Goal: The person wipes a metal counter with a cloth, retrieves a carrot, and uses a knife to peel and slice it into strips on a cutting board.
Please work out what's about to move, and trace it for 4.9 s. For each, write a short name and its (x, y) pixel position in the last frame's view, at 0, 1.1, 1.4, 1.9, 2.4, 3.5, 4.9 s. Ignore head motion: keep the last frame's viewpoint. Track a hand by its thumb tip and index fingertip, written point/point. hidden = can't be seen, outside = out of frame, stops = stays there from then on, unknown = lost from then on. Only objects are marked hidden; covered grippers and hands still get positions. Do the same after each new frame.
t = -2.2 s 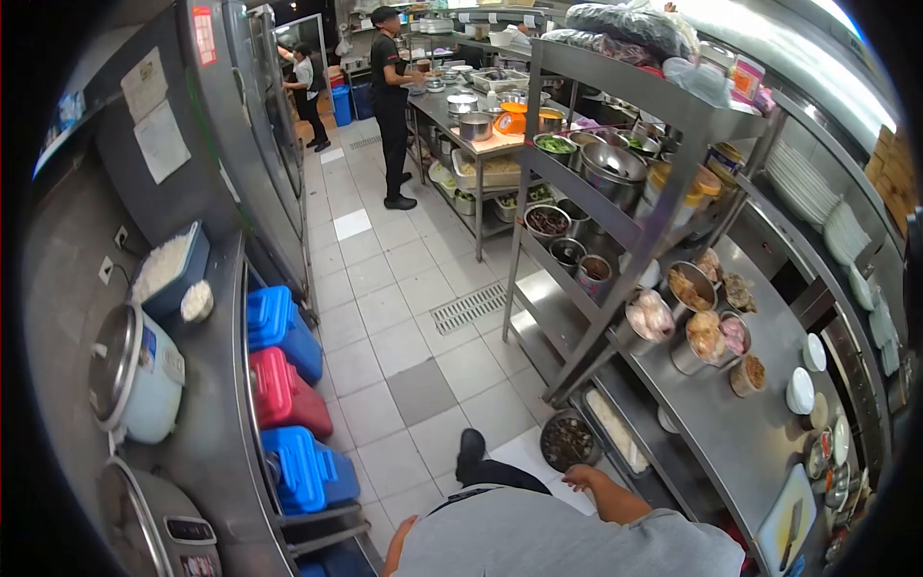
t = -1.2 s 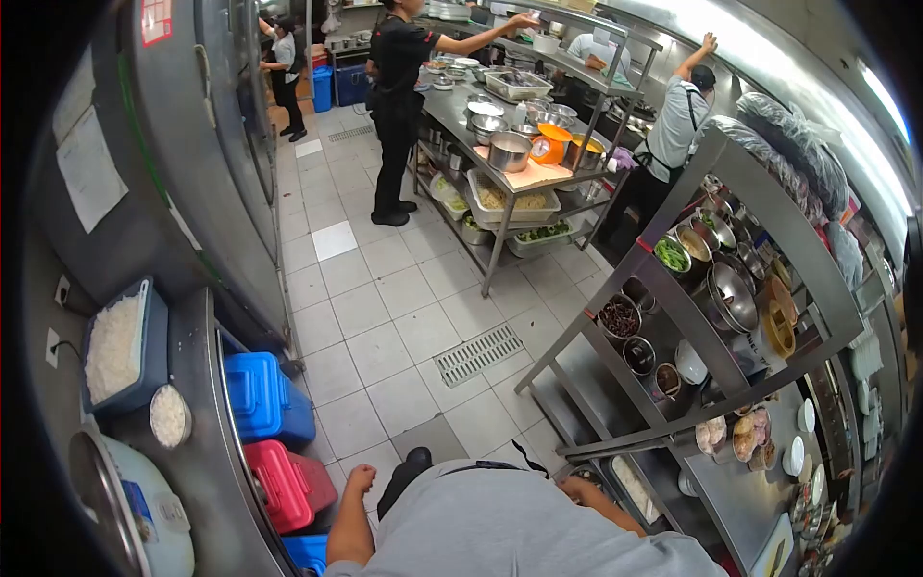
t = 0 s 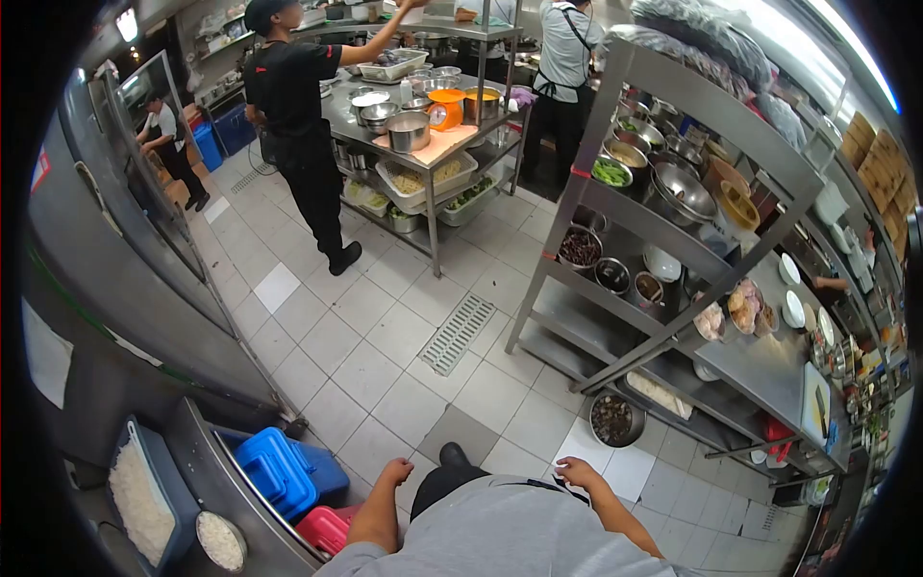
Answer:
left hand: (415, 465)/(414, 468) (468, 517)/(460, 515) (474, 516)/(467, 515) (496, 516)/(488, 515) (547, 506)/(542, 500) (647, 447)/(638, 447) (812, 459)/(808, 458)
right hand: (555, 472)/(557, 465) (581, 552)/(583, 546) (589, 558)/(592, 552) (584, 576)/(584, 572) outside (673, 534)/(669, 536) (774, 509)/(770, 512)

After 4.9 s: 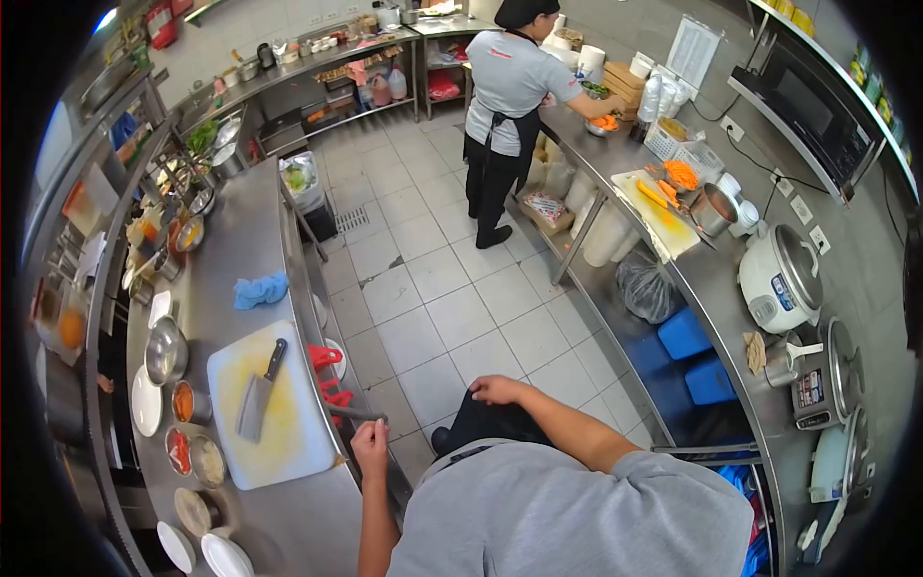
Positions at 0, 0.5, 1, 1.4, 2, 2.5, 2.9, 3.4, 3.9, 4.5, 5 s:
peeled carrot piece: (668, 189) (668, 189) (668, 189) (668, 189) (668, 189) (668, 189) (668, 189) (668, 189) (668, 186) (660, 168) (647, 170)
left hand: (380, 424)/(385, 433) (430, 422)/(428, 425) (425, 397)/(424, 399) (426, 376)/(423, 382) (491, 314)/(486, 318) (518, 244)/(513, 249) (527, 219)/(523, 224) (492, 231)/(487, 236) (499, 231)/(495, 236) (508, 229)/(504, 234) (499, 237)/(495, 242)
right hand: (476, 395)/(475, 389) (530, 405)/(535, 406) (553, 411)/(556, 417) (555, 361)/(556, 360) (607, 370)/(606, 376) (604, 290)/(607, 286) (632, 195)/(633, 193) (670, 194)/(675, 192) (665, 188)/(675, 186) (660, 171)/(667, 166) (646, 175)/(651, 167)

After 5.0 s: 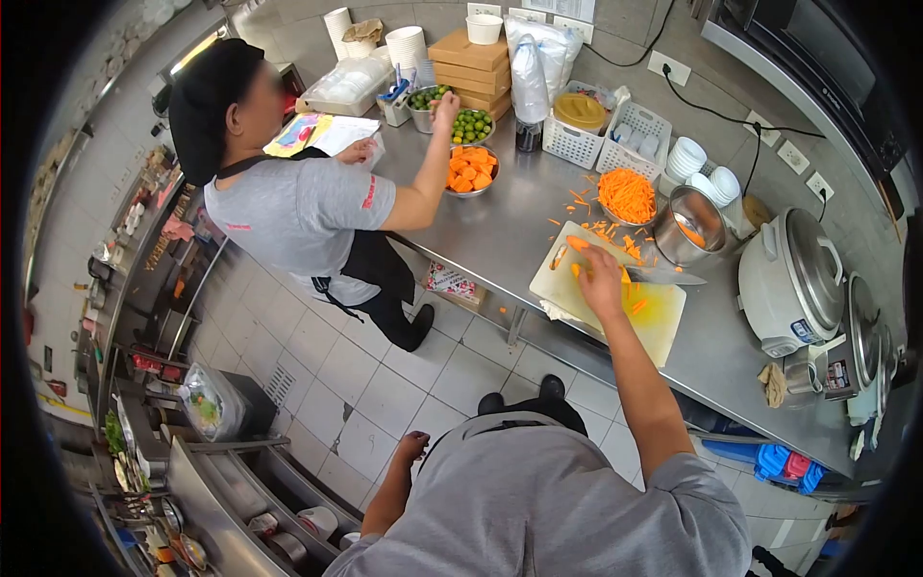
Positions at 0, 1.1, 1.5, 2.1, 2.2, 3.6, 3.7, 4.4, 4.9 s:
yellow-handled knife: (642, 274) (650, 307) (651, 309) (655, 319) (659, 324) (632, 343) (631, 342) (620, 328) (619, 326)
peeled carrot piece: (583, 248) (584, 252) (584, 252) (584, 252) (584, 252) (591, 281) (593, 280) (604, 283) (602, 283)
left hand: (429, 436)/(428, 436) (431, 411)/(432, 413) (446, 399)/(444, 401) (481, 338)/(474, 350) (495, 322)/(490, 330) (583, 273)/(578, 261) (584, 282)/(582, 268) (599, 285)/(593, 269) (601, 284)/(594, 269)
right hand: (586, 271)/(589, 251) (605, 335)/(611, 323) (627, 333)/(640, 332) (640, 339)/(669, 323) (644, 344)/(671, 329) (657, 386)/(663, 369) (659, 383)/(663, 366) (653, 355)/(654, 339) (659, 354)/(659, 338)

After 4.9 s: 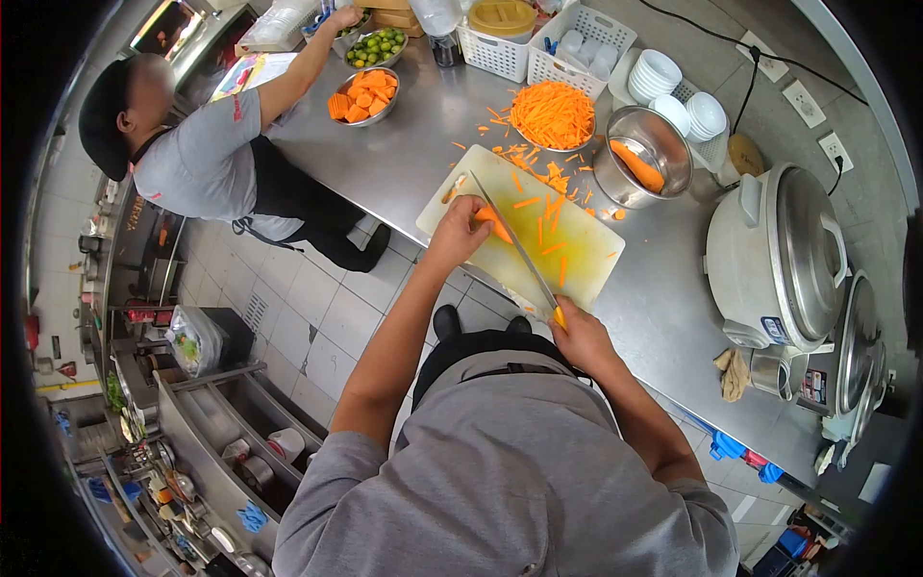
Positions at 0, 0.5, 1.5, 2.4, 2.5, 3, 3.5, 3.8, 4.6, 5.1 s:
yellow-handled knife: (534, 271) (542, 277) (521, 244) (545, 263) (543, 268) (556, 268) (547, 265) (535, 264) (536, 263) (518, 235)
left hand: (490, 225)/(482, 206) (495, 219)/(487, 205) (493, 221)/(484, 207) (477, 240)/(479, 212) (482, 241)/(486, 213) (486, 234)/(492, 214) (492, 210)/(491, 185) (496, 215)/(496, 196) stops
right hand: (554, 322)/(561, 300) (567, 334)/(573, 310) (542, 296)/(552, 284) (566, 315)/(575, 297) (561, 320)/(570, 304) (566, 316)/(578, 302) (557, 317)/(568, 301) (547, 314)/(558, 300) (553, 323)/(565, 314) (532, 282)/(540, 274)

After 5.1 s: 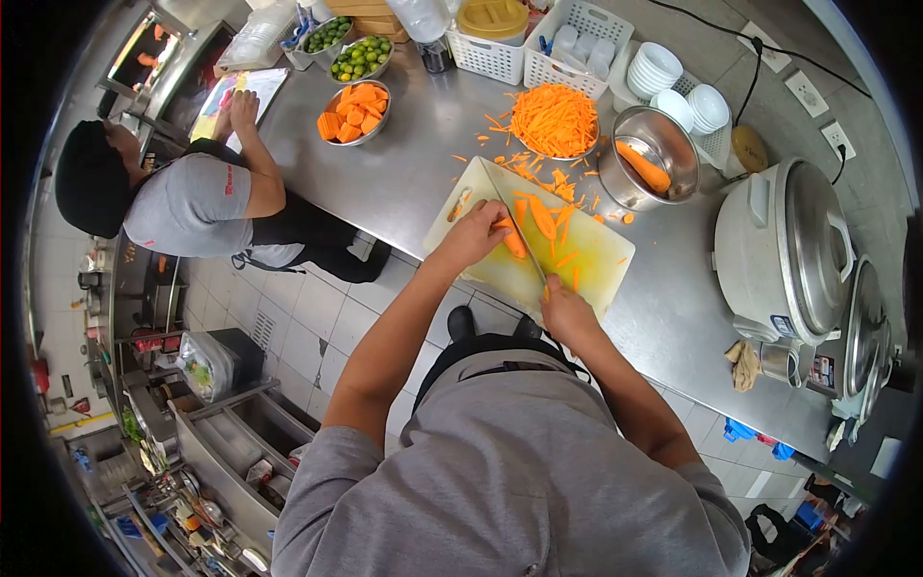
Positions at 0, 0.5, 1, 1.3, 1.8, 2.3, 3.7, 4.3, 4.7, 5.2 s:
yellow-handled knife: (529, 251) (540, 267) (527, 247) (553, 259) (539, 271) (544, 280) (528, 243) (558, 266) (555, 278) (552, 274)
peeled carrot piece: (511, 238) (511, 237) (511, 239) (511, 239) (504, 234) (504, 237) (500, 232) (493, 225) (491, 238) (482, 234)
left hand: (506, 232)/(501, 217) (506, 233)/(502, 219) (505, 235)/(502, 218) (500, 241)/(503, 223) (495, 238)/(495, 229) (498, 242)/(505, 231) (472, 235)/(471, 222) (493, 246)/(480, 219) (470, 252)/(468, 217) (468, 234)/(468, 240)
right hand: (546, 298)/(553, 288) (558, 324)/(568, 309) (542, 291)/(549, 274) (563, 298)/(572, 281) (558, 319)/(566, 307) (568, 339)/(578, 324) (541, 283)/(551, 267) (564, 314)/(577, 293) (561, 325)/(573, 309) (556, 324)/(566, 309)

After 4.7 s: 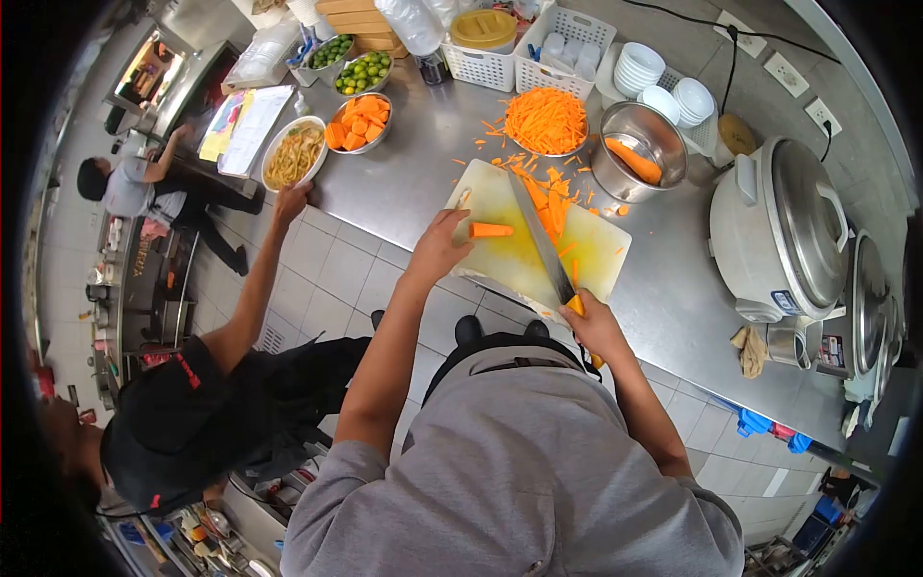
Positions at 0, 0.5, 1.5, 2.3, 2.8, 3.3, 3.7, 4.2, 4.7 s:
yellow-handled knife: (554, 267) (550, 262) (552, 263) (561, 257) (561, 268) (564, 284) (558, 301) (523, 338) (511, 321)
peeled carrot piece: (490, 231) (481, 227) (491, 232) (491, 232) (493, 232) (507, 237) (511, 238) (493, 255) (495, 235)
left hand: (471, 244)/(468, 212) (468, 227)/(469, 234) (443, 223)/(445, 217) (526, 277)/(524, 283) (471, 223)/(463, 238) (491, 215)/(478, 236) (501, 236)/(482, 230) (481, 250)/(486, 243) (487, 225)/(486, 216)
right hand: (562, 311)/(573, 297) (556, 309)/(566, 297) (558, 315)/(566, 312) (566, 312)/(567, 309) (574, 304)/(570, 312) (575, 320)/(569, 326) (560, 339)/(553, 342) (509, 373)/(503, 376) (498, 369)/(515, 352)

